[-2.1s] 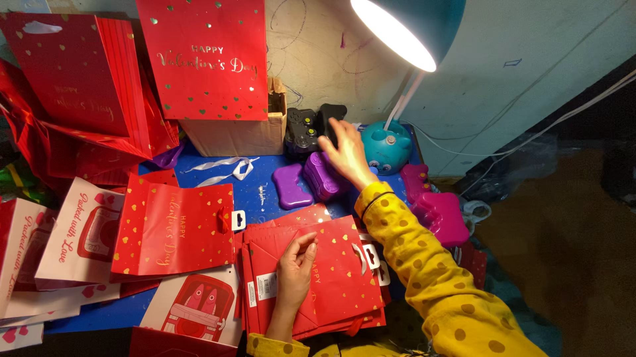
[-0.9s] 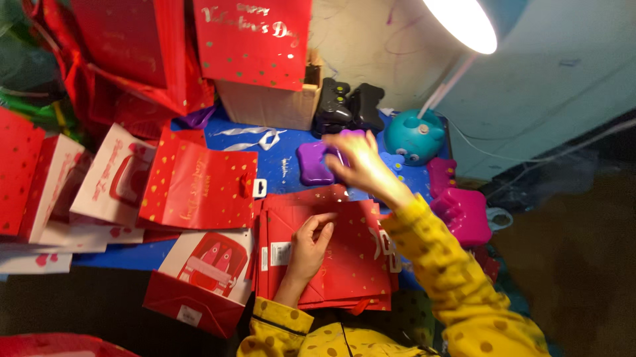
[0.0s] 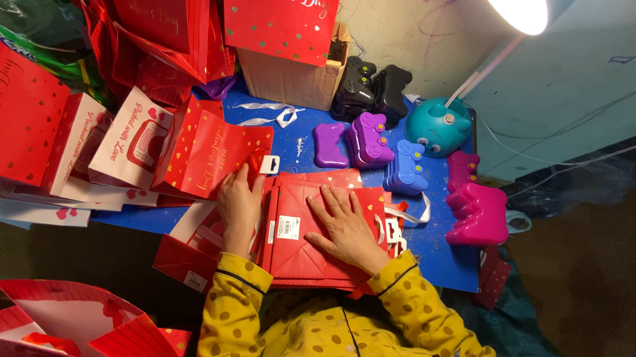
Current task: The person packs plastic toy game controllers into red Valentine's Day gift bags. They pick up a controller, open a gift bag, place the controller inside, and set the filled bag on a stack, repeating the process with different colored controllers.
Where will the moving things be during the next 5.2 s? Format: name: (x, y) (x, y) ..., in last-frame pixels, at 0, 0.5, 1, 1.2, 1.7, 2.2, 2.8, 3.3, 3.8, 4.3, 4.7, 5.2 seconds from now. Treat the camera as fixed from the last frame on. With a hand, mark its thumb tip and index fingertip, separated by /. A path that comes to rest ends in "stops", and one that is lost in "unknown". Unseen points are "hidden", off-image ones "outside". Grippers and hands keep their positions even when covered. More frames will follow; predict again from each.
small red Happy Valentine's Day gift bag: (215, 155) (236, 142) (331, 176) (329, 172) (341, 182) (332, 193) (314, 185) (318, 184) (316, 194) (314, 202) (305, 200) (334, 204)
blue toy controller lid with buttons: hidden hidden hidden hidden hidden hidden (434, 222) (424, 232) (419, 226) (411, 261) (381, 273) (437, 250)
plain blue toy controller base: hidden hidden hidden hidden hidden hidden (416, 211) (406, 226) (402, 221) (393, 262) (363, 274) (421, 253)
left hand: (261, 177)/(244, 165) (232, 167)/(232, 157) (305, 197)/(321, 178) (283, 194)/(308, 170) (335, 218)/(362, 189) (304, 187)/(321, 169) (263, 173)/(272, 155) (269, 191)/(282, 172) (284, 203)/(281, 200) (263, 162)/(262, 159) (245, 174)/(245, 171) (281, 232)/(258, 183)
right hand: (306, 237)/(309, 196) (308, 230)/(319, 188) (338, 244)/(328, 226) (323, 226)/(320, 219) (323, 219)/(315, 206) (311, 212)/(305, 188) (468, 222)/(432, 187) (449, 221)/(421, 194) (443, 219)/(419, 202) (418, 241)/(389, 234) (387, 256)/(352, 237) (451, 219)/(404, 198)

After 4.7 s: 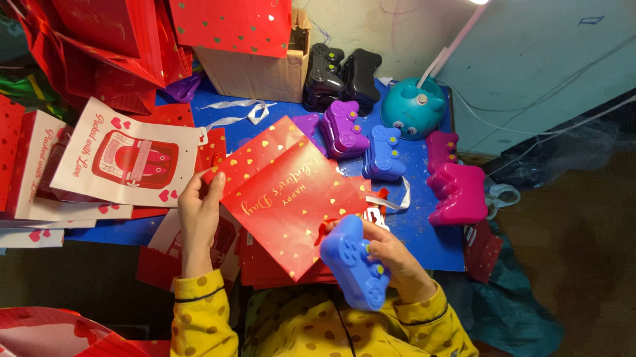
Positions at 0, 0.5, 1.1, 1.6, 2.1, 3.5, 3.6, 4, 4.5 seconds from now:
small red Happy Valentine's Day gift bag: (283, 196) (311, 197) (323, 210) (331, 216) (326, 197) (327, 198) (328, 197) (325, 198) (311, 212)
blue toy controller lid with buttons: (364, 262) (416, 233) (426, 238) (417, 233) (446, 275) (411, 269) (410, 269) (445, 274) (378, 236)
plain blue toy controller base: (346, 265) (401, 237) (410, 243) (403, 241) (430, 280) (404, 280) (402, 280) (436, 284) (365, 244)
left hand: (220, 175)/(221, 172) (262, 231)/(233, 184) (269, 263)/(284, 228) (306, 276)/(299, 217) (297, 245)/(281, 221) (267, 246)/(277, 232) (271, 247)/(286, 220) (302, 256)/(317, 227) (305, 272)/(309, 242)
right hand: (367, 245)/(334, 229) (425, 201)/(382, 184) (439, 213)/(399, 191) (425, 210)/(398, 190) (449, 253)/(404, 233) (407, 256)/(386, 231) (408, 254)/(389, 234) (445, 255)/(417, 235) (382, 216)/(372, 197)

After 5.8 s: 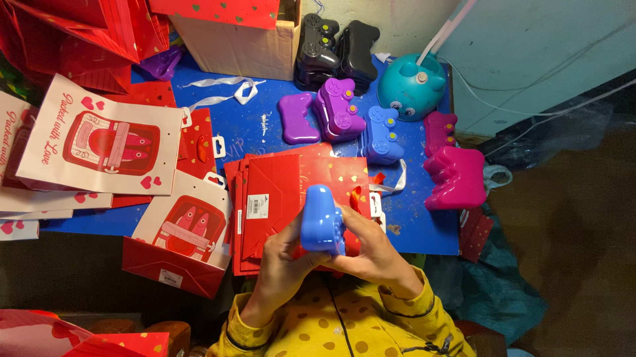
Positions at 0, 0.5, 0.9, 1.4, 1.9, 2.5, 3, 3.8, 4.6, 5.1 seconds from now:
blue toy controller lid with buttons: (335, 220) (338, 225) (356, 215) (375, 208) (375, 197) (395, 123) (387, 124) (383, 131) stops
plain blue toy controller base: (316, 220) (319, 225) (307, 225) (305, 231) (297, 215) (295, 211) (291, 218) (299, 211) (341, 212) (306, 208)
left hand: (330, 254)/(318, 204) (334, 255)/(326, 209) (305, 243)/(314, 213) (275, 229)/(313, 209) (269, 213)/(302, 197) (271, 209)/(294, 195) (269, 216)/(295, 200) (276, 210)/(304, 193) (293, 210)/(313, 192) (280, 206)/(269, 175)
right hand: (326, 260)/(325, 203) (328, 260)/(320, 218) (367, 244)/(337, 206) (408, 215)/(349, 199) (405, 191)/(354, 184) (397, 126)/(405, 122) (386, 126)/(394, 134) (346, 175)/(344, 162) (362, 190)/(363, 182) (360, 210)/(355, 197)

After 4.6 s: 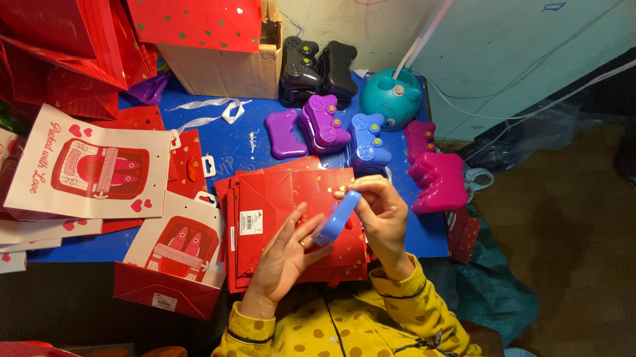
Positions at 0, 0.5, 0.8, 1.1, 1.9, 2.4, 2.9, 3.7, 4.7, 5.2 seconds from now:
plain blue toy controller base: (336, 218) (302, 217) (318, 204) (373, 136) stops
white Packed with Love gift bag: (91, 166) (91, 166) (91, 166) (91, 166) (91, 166) (91, 166) (91, 166) (94, 168) (244, 195) (322, 184)
left hand: (289, 221)/(306, 203) (276, 218)/(263, 189) (291, 213)/(276, 183) (317, 216)/(311, 191) (323, 230)/(326, 212) (326, 231)/(330, 213) (285, 209)/(287, 195) (154, 185)/(152, 175) (202, 222)/(212, 201) (323, 242)/(319, 235)
right hand: (354, 196)/(354, 189) (354, 216)/(348, 202) (323, 230)/(331, 190) (362, 154)/(387, 129) (350, 158)/(369, 129) (354, 156)/(374, 128) (303, 219)/(298, 196) (270, 253)/(260, 231) (304, 237)/(290, 226) (290, 205)/(273, 183)

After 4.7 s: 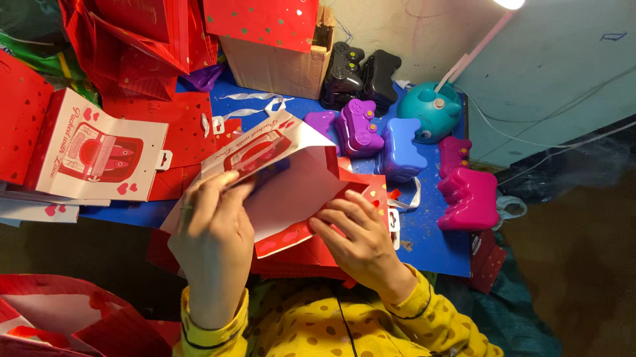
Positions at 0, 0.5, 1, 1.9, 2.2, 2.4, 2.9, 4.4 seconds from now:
white Packed with Love gift bag: (278, 178) (350, 179) (322, 177) (320, 211) (322, 202) (318, 205) (312, 209) (258, 189)
blue toy controller lid with buttons: hidden hidden (321, 191) hidden hidden hidden hidden (364, 191)
plain blue toy controller base: hidden hidden (311, 204) hidden hidden hidden hidden (362, 203)
left hand: (233, 202)/(244, 184) (343, 239)/(340, 232) (279, 188)/(294, 169) (249, 213)/(276, 184) (257, 231)/(290, 211) (272, 260)/(302, 249) (273, 215)/(271, 193) (209, 252)/(167, 256)
right hand: (323, 233)/(312, 220) (315, 200)/(301, 177) (334, 214)/(330, 191) (388, 206)/(396, 167) (365, 214)/(377, 142) (353, 214)/(346, 179) (350, 203)/(343, 183) (284, 205)/(281, 203)

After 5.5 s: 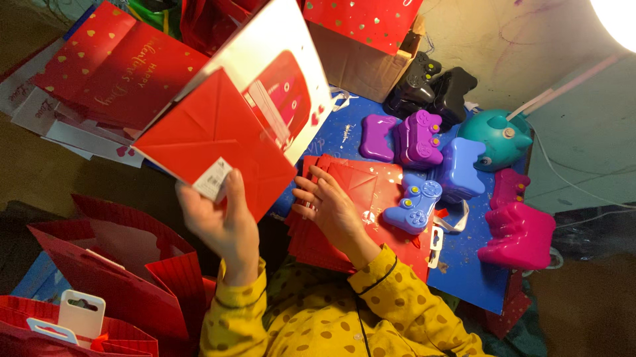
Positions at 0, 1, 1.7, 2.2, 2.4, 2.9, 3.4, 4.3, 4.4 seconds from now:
white Packed with Love gift bag: (243, 114) (285, 143) (277, 139) stops
blue toy controller lid with buttons: (414, 202) (414, 202) (414, 202) (416, 197) (413, 210) (401, 211) (407, 227) (469, 234) (473, 233)
plain blue toy controller base: (410, 214) (410, 214) (410, 214) (412, 206) (415, 223) (393, 221) (391, 215) (383, 222) (382, 221)
left hand: (233, 178)/(213, 171) (297, 179)/(284, 150) (326, 186)/(325, 166) (420, 230)/(407, 179) (406, 242)/(401, 196) (383, 221)/(364, 164) (395, 248)/(382, 188) (370, 239)/(374, 201) (364, 234)/(371, 203)
right hand: (324, 183)/(313, 169) (317, 284)/(307, 227) (334, 269)/(338, 222) (436, 245)/(435, 223) (436, 236)/(458, 208) (396, 246)/(412, 218) (389, 251)/(414, 218) (484, 268)/(450, 224) (498, 264)/(454, 221)

